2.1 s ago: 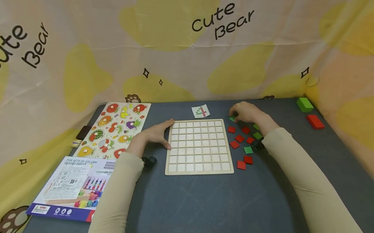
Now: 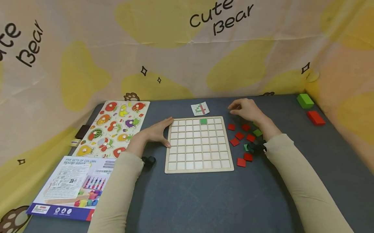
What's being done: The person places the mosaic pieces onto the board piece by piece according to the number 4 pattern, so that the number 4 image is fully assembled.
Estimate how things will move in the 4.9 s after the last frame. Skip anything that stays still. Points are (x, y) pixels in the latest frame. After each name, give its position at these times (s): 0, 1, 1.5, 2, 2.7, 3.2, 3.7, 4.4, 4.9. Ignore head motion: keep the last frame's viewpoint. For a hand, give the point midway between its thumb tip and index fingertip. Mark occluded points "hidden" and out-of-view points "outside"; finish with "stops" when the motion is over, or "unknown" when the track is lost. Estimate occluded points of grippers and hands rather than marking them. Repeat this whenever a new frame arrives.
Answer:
green square tile: hidden (256, 117) (215, 116) (198, 124) (196, 128) stops
lime green square tile: (257, 133) (257, 133) (257, 133) (257, 133) (257, 133) hidden hidden (257, 132) (236, 124)
right hand: (228, 110) (251, 115) (213, 114) (195, 122) (193, 127) (210, 120) (235, 137) (254, 134) (232, 124)

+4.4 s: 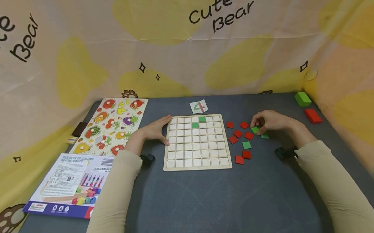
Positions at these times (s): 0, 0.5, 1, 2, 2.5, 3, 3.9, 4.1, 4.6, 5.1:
lime green square tile: (255, 130) (234, 122) (194, 124) (188, 132) stops
lime green square tile: (263, 117) (263, 117) (263, 117) (263, 117) (263, 117) (263, 117) (264, 116) (260, 113) (205, 117) (179, 137)
right hand: (252, 132) (231, 122) (192, 122) (185, 131) (201, 121) (250, 111) (261, 117) (257, 112) (202, 117) (176, 134)

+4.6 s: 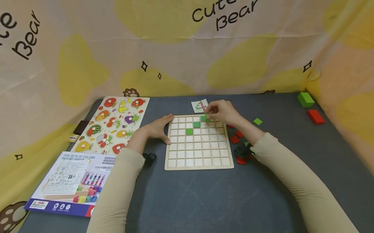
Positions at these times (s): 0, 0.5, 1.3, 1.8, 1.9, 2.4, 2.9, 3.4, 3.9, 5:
lime green square tile: (207, 116) (181, 136) stops
green square tile: (249, 145) (249, 145) (249, 145) (249, 145) (249, 145) (249, 145) (249, 145) (247, 145) (243, 141) (181, 146)
right hand: (204, 116) (178, 134) (184, 129) (211, 118) (214, 118) (227, 127) (245, 141) (246, 146) (243, 140) (179, 144)

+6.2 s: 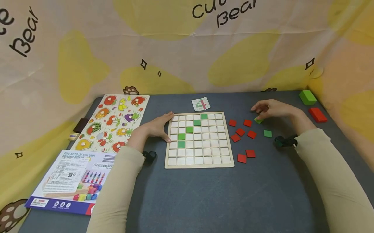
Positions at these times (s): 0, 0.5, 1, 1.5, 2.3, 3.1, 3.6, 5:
lime green square tile: (258, 120) (257, 119) (247, 108) (204, 129) (189, 144) stops
green square tile: (268, 133) (268, 133) (268, 133) (268, 133) (268, 133) (268, 133) (268, 133) (205, 139)
right hand: (252, 115) (256, 120) (246, 110) (202, 127) (187, 143) (229, 120) (263, 128) (202, 138)

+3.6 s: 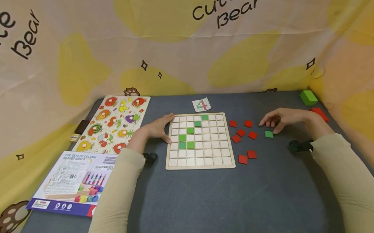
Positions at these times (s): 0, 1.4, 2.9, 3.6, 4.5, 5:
green square tile: (269, 134) (206, 140) (199, 144) stops
red square tile: (233, 124) (233, 124) (233, 124) (234, 121) (207, 122) (205, 123)
right hand: (264, 129) (203, 139) (231, 120) (232, 123) (204, 120) (204, 122)

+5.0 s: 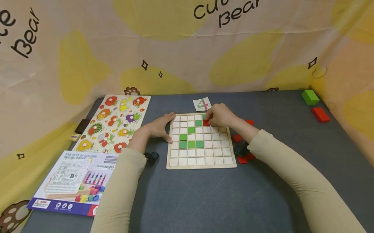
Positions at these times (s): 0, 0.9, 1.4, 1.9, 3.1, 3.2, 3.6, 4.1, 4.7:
red square tile: (250, 122) (250, 122) (251, 123) (225, 118) (206, 129) stops
red square tile: (242, 132) (242, 132) (242, 132) (242, 132) (242, 132) (242, 132) (242, 132) (242, 129) (212, 131)
right hand: (205, 122) (249, 124) (249, 123) (222, 120) (215, 125) (222, 125) (240, 131) (241, 129) (212, 129)

